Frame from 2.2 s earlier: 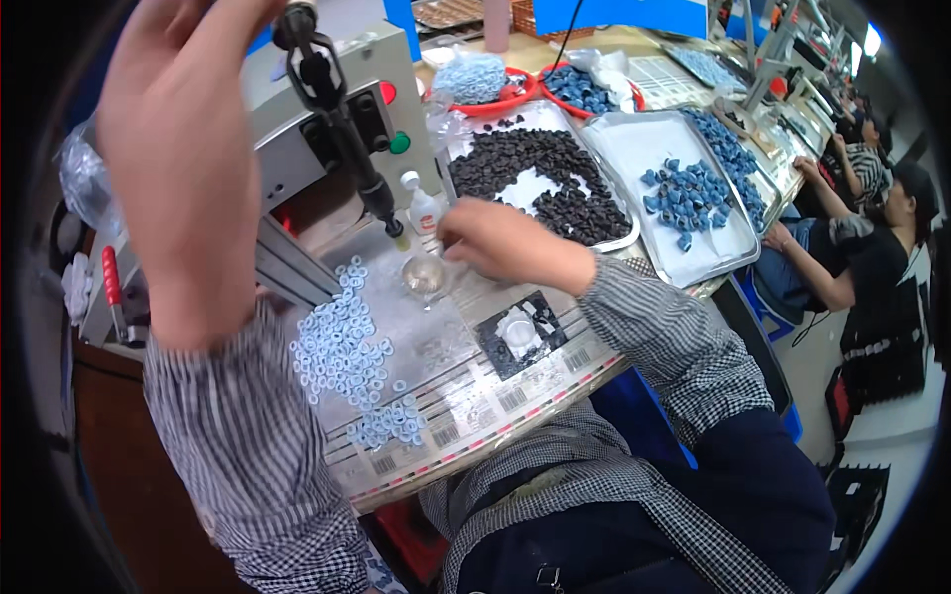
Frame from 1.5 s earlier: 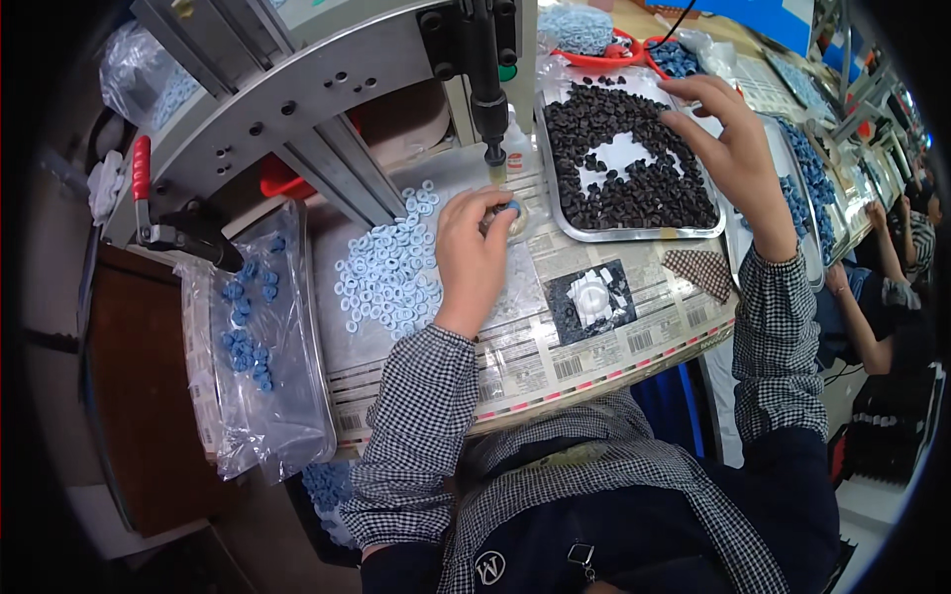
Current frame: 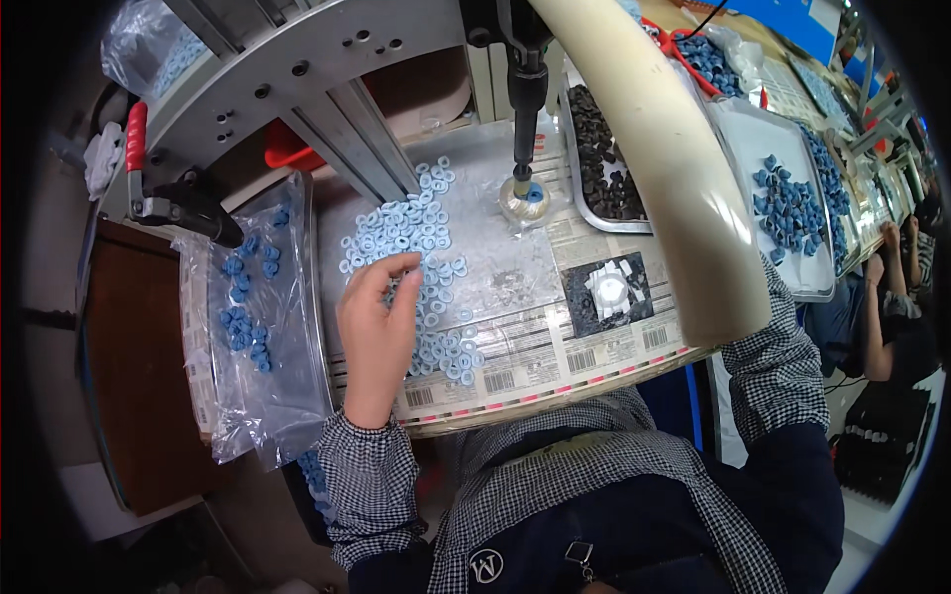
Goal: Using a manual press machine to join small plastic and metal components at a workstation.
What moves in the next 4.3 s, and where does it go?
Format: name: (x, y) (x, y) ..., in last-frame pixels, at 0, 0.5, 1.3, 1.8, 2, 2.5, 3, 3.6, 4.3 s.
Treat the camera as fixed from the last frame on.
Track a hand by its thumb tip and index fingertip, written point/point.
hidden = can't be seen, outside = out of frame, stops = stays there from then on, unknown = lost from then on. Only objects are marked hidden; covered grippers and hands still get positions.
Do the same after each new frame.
light blue ring: hidden hidden (522, 290) (541, 297) (542, 310) (535, 308) (520, 316) (532, 318) (540, 325)
small black plastic part: hidden hidden hidden (552, 297) (553, 309) (541, 306) (528, 315) (549, 319) (547, 323)
left hand: (409, 274)/(413, 260) (459, 313)/(460, 301) (502, 298)/(516, 274) (527, 306)/(542, 283) (531, 314)/(541, 298) (522, 310)/(527, 299) (511, 326)/(509, 307) (517, 327)/(523, 307) (515, 329)/(530, 313)
right hand: (622, 150)/(622, 148) (638, 157)/(635, 145) (651, 194)/(647, 169) (556, 312)/(559, 284) (560, 319)/(565, 291) (550, 320)/(538, 291) (532, 327)/(517, 293) (560, 338)/(551, 306) (571, 335)/(550, 300)

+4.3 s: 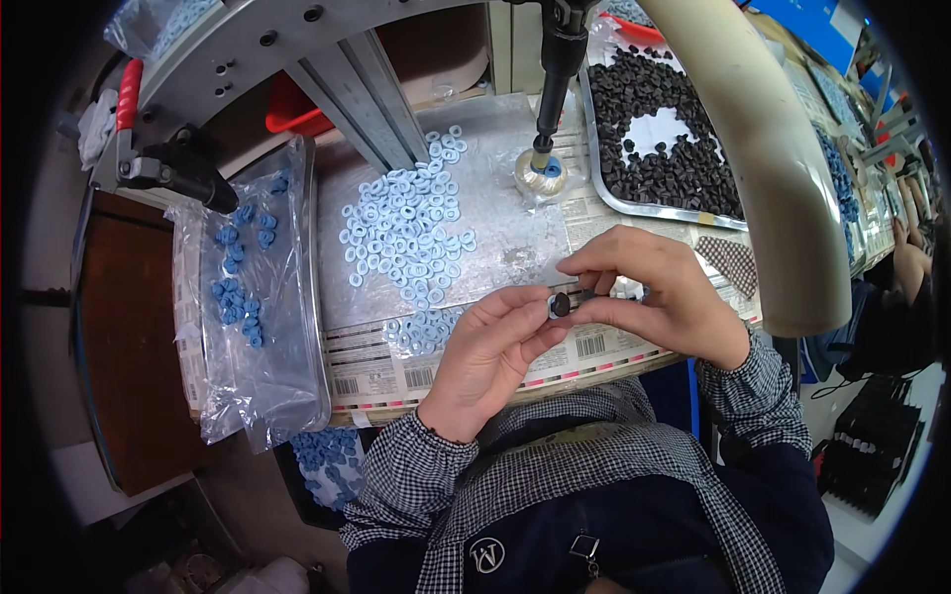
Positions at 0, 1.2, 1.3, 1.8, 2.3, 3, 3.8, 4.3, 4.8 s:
blue and black assembled component: (551, 168) (551, 168) (551, 168) (551, 168) (551, 168) (551, 168) (551, 168) (539, 160) (528, 152)
light blue ring: (554, 306) (596, 258) (609, 256) (637, 247) (629, 266) (568, 293) (559, 297) hidden hidden
small black plastic part: (562, 304) (603, 257) (616, 255) (645, 247) (636, 268) (578, 291) (567, 296) hidden hidden
blue plastic cap: hidden (271, 231) (271, 233) (378, 338) (523, 316) (552, 299) (550, 300) (606, 177) (558, 179)
left hand: (527, 309)/(544, 292) (276, 240)/(268, 224) (275, 243)/(267, 224) (392, 351)/(375, 314) (519, 327)/(526, 293) (554, 318)/(542, 280) (549, 316)/(539, 282) (604, 211)/(623, 173) unknown
right hand: (586, 318)/(567, 279) (605, 274)/(602, 240) (617, 271)/(614, 239) (648, 264)/(646, 235) (641, 284)/(640, 263) (586, 311)/(579, 270) (568, 315)/(563, 279) (687, 189)/(687, 161) (525, 174)/(526, 153)

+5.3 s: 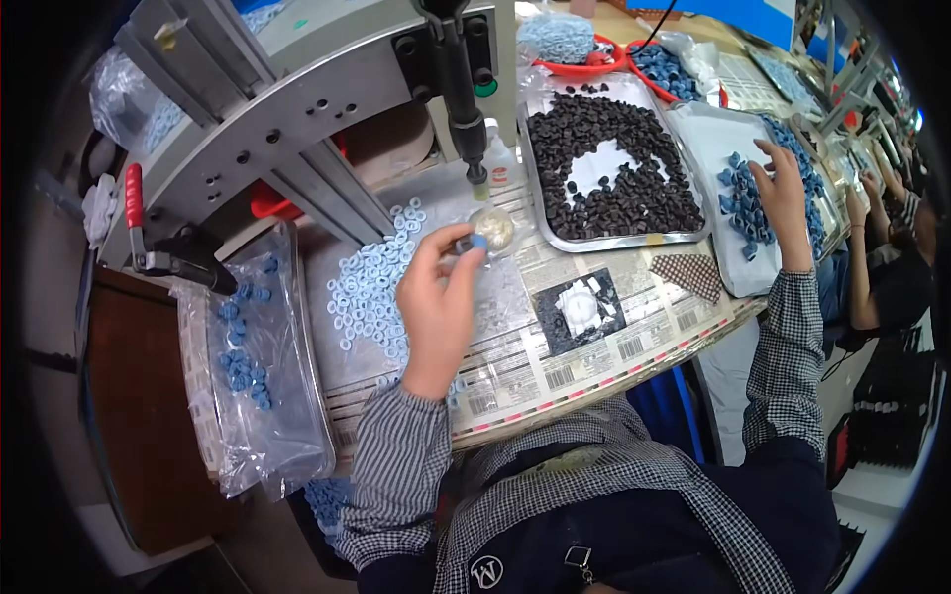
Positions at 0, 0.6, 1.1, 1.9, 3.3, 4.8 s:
cream press lever handle: hidden hidden (541, 166) (705, 178) stops
blue plastic cap: (477, 242) (505, 221) (502, 222) stops
left hand: (479, 256)/(471, 232) (501, 233)/(493, 208) (507, 236)/(479, 204) (389, 298)/(389, 283) (471, 321)/(488, 300) (502, 335)/(503, 308)
right hand: (754, 163)/(758, 142) outside (451, 378)/(391, 292) (563, 168)/(562, 164) (544, 312)/(538, 293) (526, 338)/(504, 325)

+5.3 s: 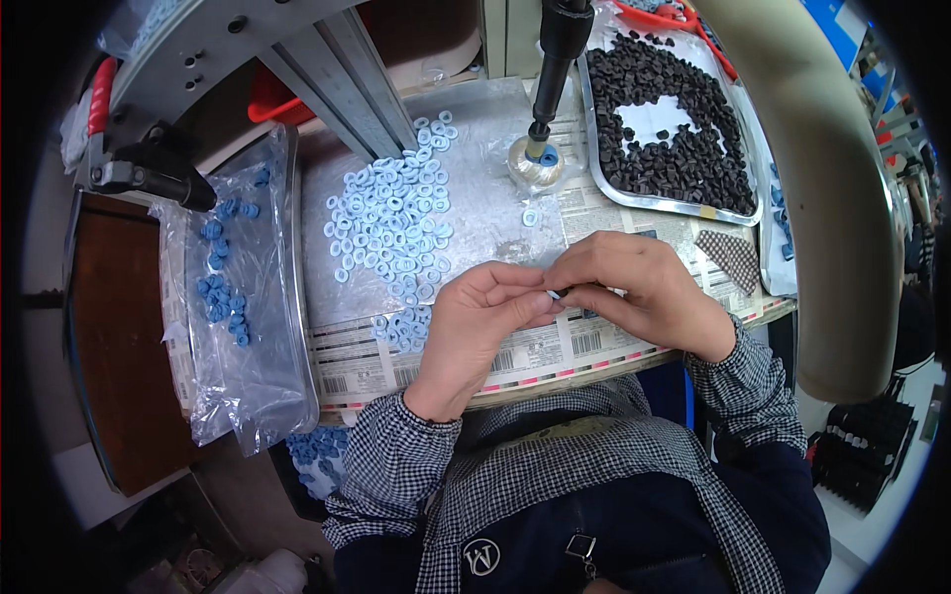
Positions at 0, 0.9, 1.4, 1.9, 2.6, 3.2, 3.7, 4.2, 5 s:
light blue ring: (553, 294) (570, 276) (593, 261) (634, 240) (629, 266) (577, 287) (545, 295) (559, 302) hidden
small black plastic part: (560, 291) (579, 274) (583, 264) (640, 239) (636, 266) (588, 287) (554, 294) (566, 299) hidden
blue plastic cap: hidden hidden (251, 215) (400, 311) (496, 305) (531, 298) (534, 301) (548, 306) (495, 126)
left hand: (544, 293)/(543, 273) (450, 331)/(448, 276) (255, 218)/(251, 203) (385, 312)/(397, 283) (487, 308)/(498, 278) (527, 304)/(531, 277) (534, 308)/(537, 285) (548, 326)/(539, 297) (868, 197)/(909, 145)
right hand: (574, 305)/(553, 282) (589, 290)/(577, 258) (603, 273)/(598, 244) (638, 253)/(627, 227) (643, 279)/(642, 258) (594, 303)/(586, 268) (568, 312)/(557, 278) (579, 314)/(570, 285) (604, 131)/(594, 101)

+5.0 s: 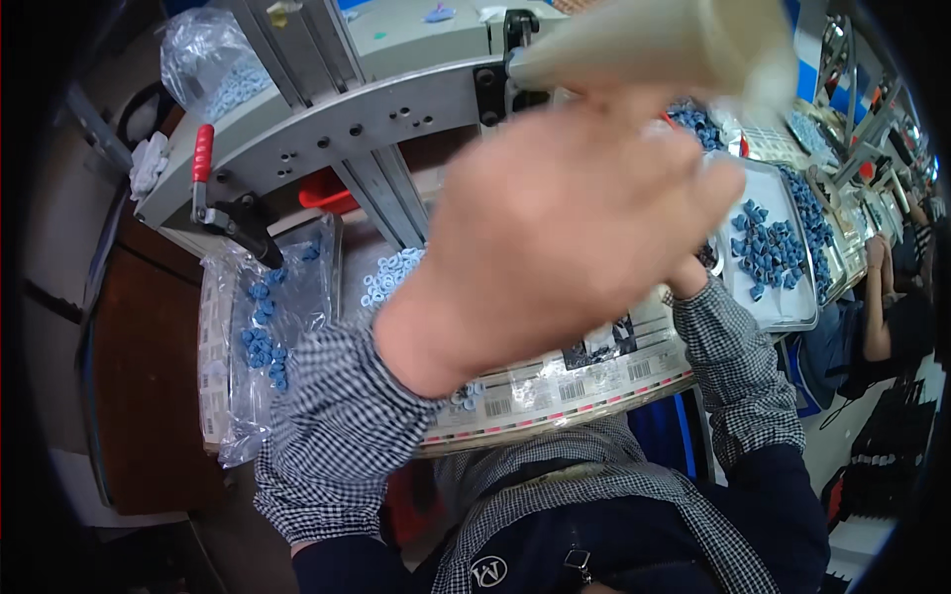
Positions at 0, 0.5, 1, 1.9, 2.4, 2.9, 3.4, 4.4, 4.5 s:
cream press lever handle: (646, 45) hidden hidden (658, 107) (612, 229) stops
blue plastic cap: (490, 219) (423, 31) (526, 243) stops
light blue ring: (517, 293) (517, 293) (517, 293) (517, 293) hidden hidden hidden (524, 317) (513, 320)
left hand: (675, 212)/(710, 161) (401, 40)/outside (523, 252)/(515, 233) (509, 253)/(495, 226) (515, 299)/(508, 294) (540, 292)/(543, 285) (575, 282)/(571, 283) (507, 318)/(526, 300) (496, 323)/(516, 303)
right hand: (568, 220)/(561, 197) (647, 214)/(650, 194) (693, 180)/(697, 152) (532, 154)/outside (679, 144)/(685, 92) (632, 207)/(627, 198) (642, 196)/(640, 186) (602, 196)/(592, 189) (596, 191)/(587, 180)

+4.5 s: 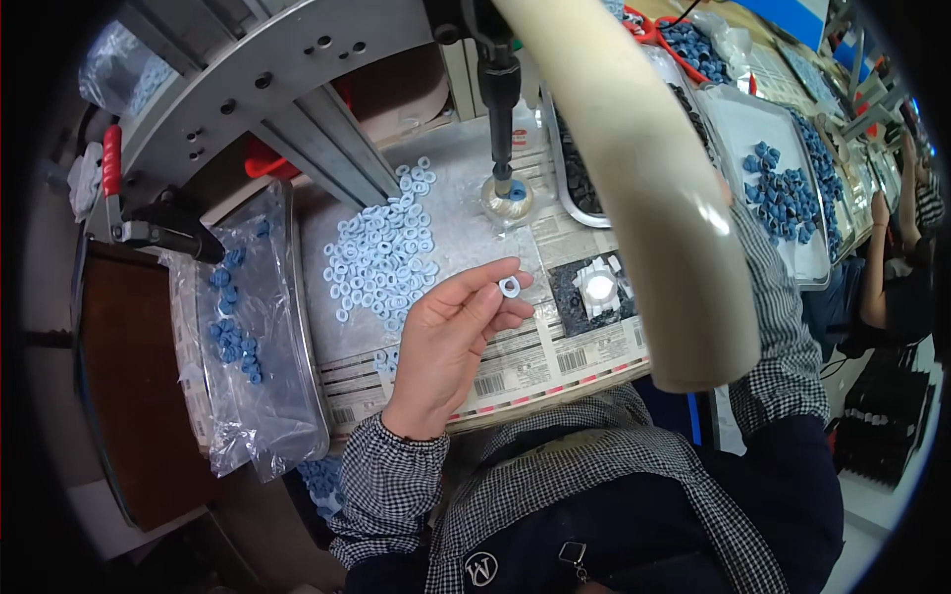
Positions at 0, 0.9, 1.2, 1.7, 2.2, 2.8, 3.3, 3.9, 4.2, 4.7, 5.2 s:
light blue ring: (510, 287) (533, 292) (530, 298) (554, 277) (588, 266) (596, 263) (608, 281) (558, 306) (543, 312) (542, 321) (502, 265)
small black plastic part: hidden (541, 289) (538, 297) (561, 275) (595, 264) (603, 261) (615, 281) (568, 305) (551, 311) (551, 319) (508, 260)
blue plastic cap: hidden hidden hidden hidden hidden (294, 303) (449, 309) (534, 318) (534, 318) (534, 325) (494, 270)
left hand: (489, 289)/(512, 263) (523, 297)/(529, 286) (518, 297)/(525, 287) (421, 311)/(424, 282) (238, 284)/(234, 267) (262, 307)/(289, 272) (436, 316)/(443, 285) (529, 328)/(525, 304) (533, 334)/(525, 308) (537, 341)/(527, 316) (506, 288)/(498, 241)
right hand: (605, 124)/(593, 111) (550, 304)/(538, 273) (553, 310)/(538, 281) (570, 295)/(556, 262) (598, 284)/(593, 253) (608, 276)/(605, 249) (622, 294)/(620, 272) (580, 320)/(564, 286) (560, 325)/(542, 292) (562, 334)/(542, 302) (610, 279)/(599, 241)

